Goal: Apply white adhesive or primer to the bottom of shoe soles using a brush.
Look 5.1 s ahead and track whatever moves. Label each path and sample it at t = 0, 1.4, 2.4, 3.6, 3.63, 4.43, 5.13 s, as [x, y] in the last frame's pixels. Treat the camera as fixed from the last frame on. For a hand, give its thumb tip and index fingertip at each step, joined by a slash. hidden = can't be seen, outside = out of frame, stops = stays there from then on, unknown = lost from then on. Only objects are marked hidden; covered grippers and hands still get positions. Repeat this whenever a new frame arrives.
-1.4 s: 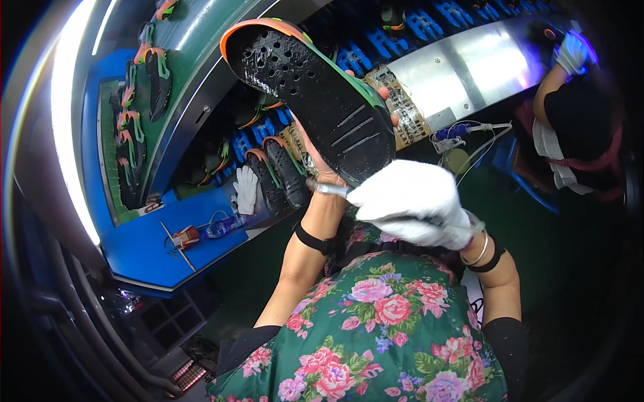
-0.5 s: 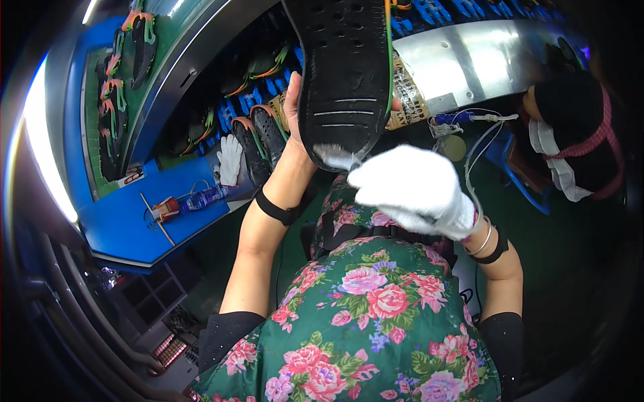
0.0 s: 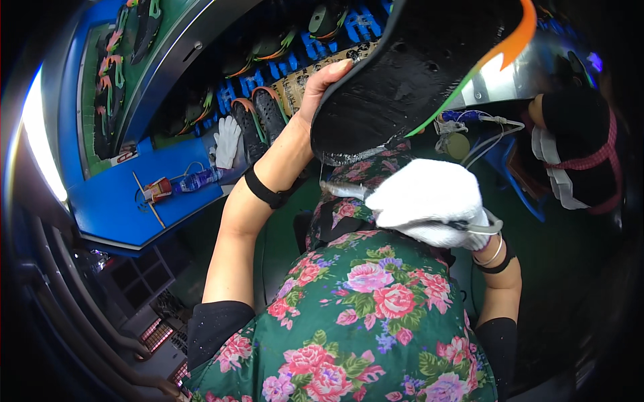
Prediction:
glue brush with feed tube: [366, 194] [404, 123] [425, 107] [460, 117] [459, 117] [401, 126] [354, 100]
black sole with orange-green trim: [418, 72] [386, 78] outside outside stops
black sole with orange-green trim: hidden hidden hidden hidden hidden [379, 172] [384, 123]
left hand: [337, 55]/[381, 61] [336, 64]/[391, 69] [143, 34]/outside outside outside [318, 127]/[402, 142] [325, 106]/[395, 93]
right hand: [397, 221]/[381, 212] [420, 145]/[417, 135] [430, 115]/[428, 98] [459, 125]/[461, 113] [461, 122]/[463, 110] [409, 142]/[408, 118] [391, 148]/[371, 129]

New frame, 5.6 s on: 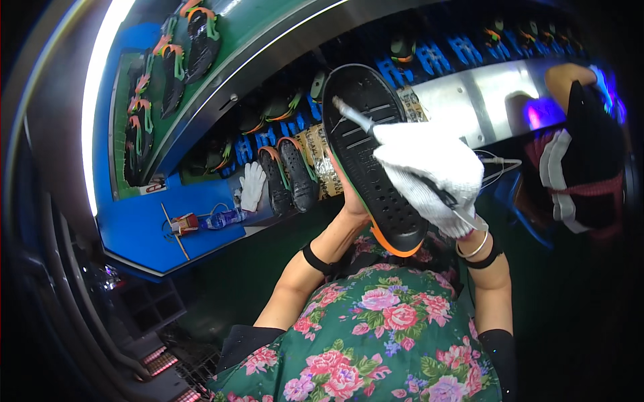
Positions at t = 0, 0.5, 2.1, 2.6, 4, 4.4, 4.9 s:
glue brush with feed tube: [372, 129] [365, 157] [379, 187] [390, 185] [398, 188] [412, 182] [395, 203]
black sole with orange-green trim: [372, 161] [373, 150] [357, 115] [357, 113] [378, 97] [379, 97] [391, 112]
left hand: [327, 152]/[369, 126] [328, 158]/[384, 139] [280, 128]/[372, 108] [280, 122]/[372, 107] [294, 107]/[385, 97] [295, 109]/[390, 100] [304, 98]/[395, 97]
right hand: [395, 176]/[379, 152] [383, 201]/[368, 184] [401, 219]/[389, 205] [409, 215]/[403, 203] [413, 228]/[403, 214] [425, 212]/[424, 201] [421, 234]/[414, 223]

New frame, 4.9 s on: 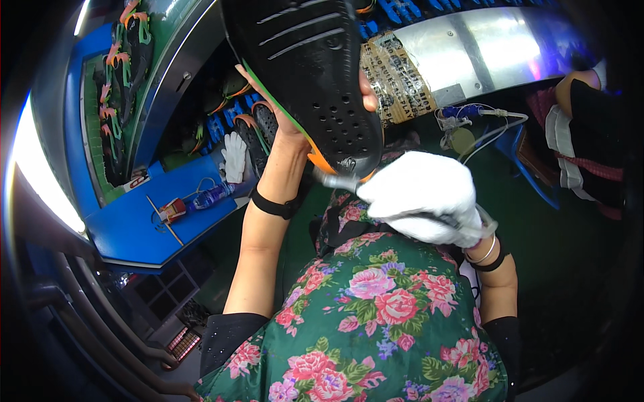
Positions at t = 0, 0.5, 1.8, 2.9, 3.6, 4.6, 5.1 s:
glue brush with feed tube: [356, 185] [365, 171] [414, 118] [385, 101] [365, 139] [384, 173] [382, 202]
black sole with orange-green trim: [317, 80] [375, 85] [377, 107] [371, 94] [335, 51] [366, 60] [412, 68]
left hand: [231, 73]/[345, 48] [284, 53]/[385, 63] [312, 120]/[373, 103] [325, 100]/[400, 90] [300, 71]/[375, 35] [291, 58]/[396, 33] [328, 49]/[389, 53]
right hand: [392, 219]/[379, 212] [392, 217]/[374, 213] [432, 160]/[427, 147] [403, 169]/[387, 152] [389, 188]/[374, 181] [413, 207]/[404, 202] [412, 227]/[398, 223]

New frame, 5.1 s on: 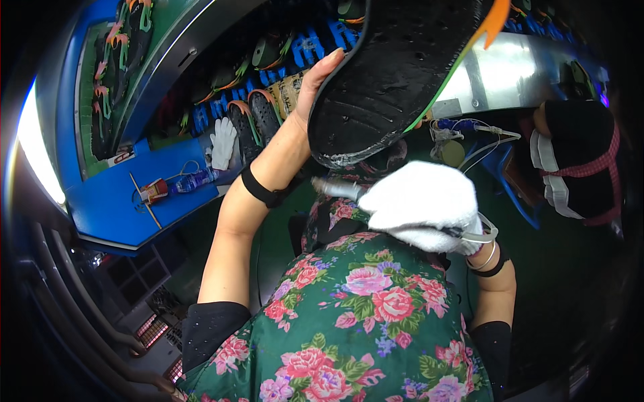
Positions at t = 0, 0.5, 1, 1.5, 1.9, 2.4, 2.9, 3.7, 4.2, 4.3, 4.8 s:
glue brush with feed tube: [359, 192] [382, 159] [374, 158] [459, 41] [393, 134] [436, 125] [413, 133] [442, 122] [459, 130] [470, 122] [448, 84]
black sole with orange-green trim: [402, 70] [432, 93] [413, 64] [403, 100] [389, 58] [191, 0] outside stops
left hand: [324, 44]/[383, 54] [373, 62]/[402, 76] [356, 44]/[394, 54] [373, 80]/[422, 95] [340, 51]/[396, 57] [128, 41]/outside [169, 17]/[127, 43] unknown
right hand: [387, 219]/[373, 213] [398, 208]/[381, 199] [394, 188]/[390, 180] [469, 93]/[456, 71] [408, 172]/[401, 164] [443, 135]/[441, 117] [413, 135]/[411, 121] [447, 127]/[448, 116] [460, 134]/[462, 123] [468, 129]/[470, 116] [456, 103]/[456, 74]

